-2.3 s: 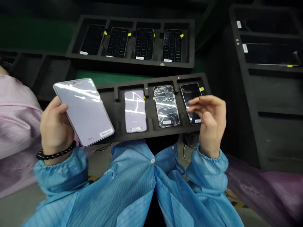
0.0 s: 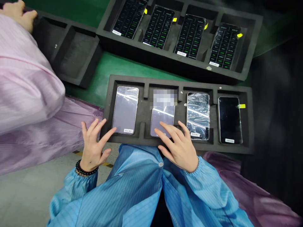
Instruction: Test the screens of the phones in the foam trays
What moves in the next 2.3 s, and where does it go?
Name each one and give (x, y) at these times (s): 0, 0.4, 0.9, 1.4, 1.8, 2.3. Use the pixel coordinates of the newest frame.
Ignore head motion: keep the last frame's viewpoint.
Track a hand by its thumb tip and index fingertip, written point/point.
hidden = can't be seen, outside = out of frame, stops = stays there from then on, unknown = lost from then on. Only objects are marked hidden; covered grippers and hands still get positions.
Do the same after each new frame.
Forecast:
left hand: (111, 150)/(115, 128) (110, 149)/(110, 129) (110, 148)/(111, 128) (109, 148)/(110, 128) (108, 149)/(111, 128) (112, 136)/(119, 112)
right hand: (159, 143)/(155, 132) (159, 144)/(155, 130) (159, 144)/(155, 131) (160, 144)/(155, 130) (174, 143)/(167, 139) (174, 137)/(168, 127)

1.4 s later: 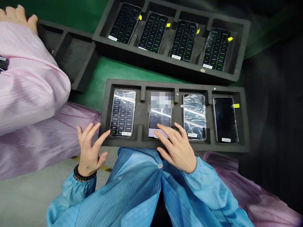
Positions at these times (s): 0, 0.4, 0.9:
left hand: (107, 152)/(107, 131) (105, 153)/(108, 131) (109, 139)/(116, 115)
right hand: (158, 145)/(153, 132) (171, 144)/(164, 140) (171, 138)/(165, 129)

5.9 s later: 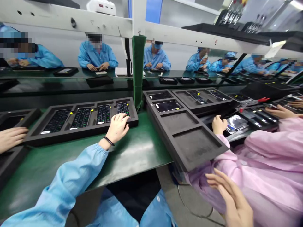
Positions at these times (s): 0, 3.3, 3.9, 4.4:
black foam tray of phones: (88, 119) (97, 166) (98, 168) (90, 167)
left hand: (126, 124)/(129, 119) (114, 185)/(109, 183) (120, 179)/(115, 184) (115, 186)/(113, 192)

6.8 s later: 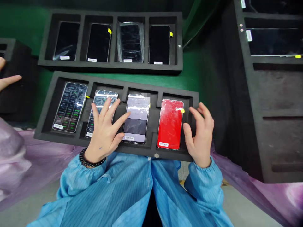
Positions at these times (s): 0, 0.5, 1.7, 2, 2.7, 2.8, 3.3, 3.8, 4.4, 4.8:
left hand: (124, 136)/(132, 112) (119, 146)/(127, 125) (132, 143)/(139, 117) (133, 142)/(139, 113) (124, 140)/(132, 129) (120, 141)/(130, 131) (145, 119)/(148, 103) (102, 158)/(117, 135) (115, 165)/(126, 140) (118, 164)/(127, 138)
right hand: (185, 124)/(191, 108) (188, 122)/(200, 106) (188, 121)/(199, 106) (187, 121)/(199, 106) (188, 121)/(199, 106) (188, 121)/(199, 106) (188, 122)/(198, 107) (184, 145)/(179, 130) (167, 154)/(161, 146) (163, 155)/(159, 143)

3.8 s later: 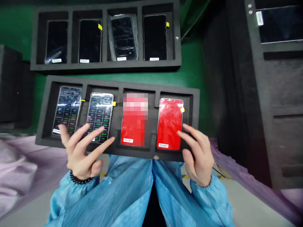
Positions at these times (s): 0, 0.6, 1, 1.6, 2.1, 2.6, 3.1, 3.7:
left hand: (99, 164)/(115, 139) (113, 170)/(123, 144) (117, 168)/(125, 142) (119, 167)/(125, 140) (118, 168)/(122, 140) (117, 169)/(123, 141) (111, 170)/(116, 138) (133, 100)/(129, 102)
right hand: (185, 147)/(178, 132) (167, 157)/(161, 148) (163, 157)/(159, 145) (163, 159)/(159, 145) (164, 158)/(159, 143) (164, 157)/(160, 143) (171, 164)/(165, 145) (183, 149)/(173, 135)

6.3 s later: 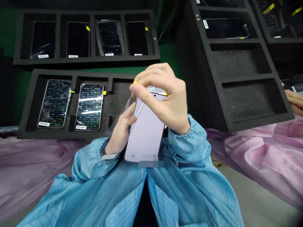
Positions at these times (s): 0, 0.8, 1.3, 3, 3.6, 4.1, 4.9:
smartphone with yellow tab: (146, 127) (146, 127) (137, 121) (125, 103) stops
smartphone with yellow tab: (158, 108) (158, 108) (158, 108) hidden hidden (157, 135) (154, 134)
clear protective film: (121, 120) (114, 132) (136, 123) (125, 103) stops
clear protective film: hidden hidden hidden hidden hidden (143, 131) (129, 145)
left hand: (138, 116)/(148, 108) (137, 116)/(147, 109) (125, 110)/(133, 98) unknown
right hand: (128, 82)/(132, 97) (129, 77)/(133, 94) (161, 71)/(159, 89) (149, 147)/(147, 152) (143, 160)/(142, 164) (145, 84)/(150, 98) (140, 80)/(147, 95)

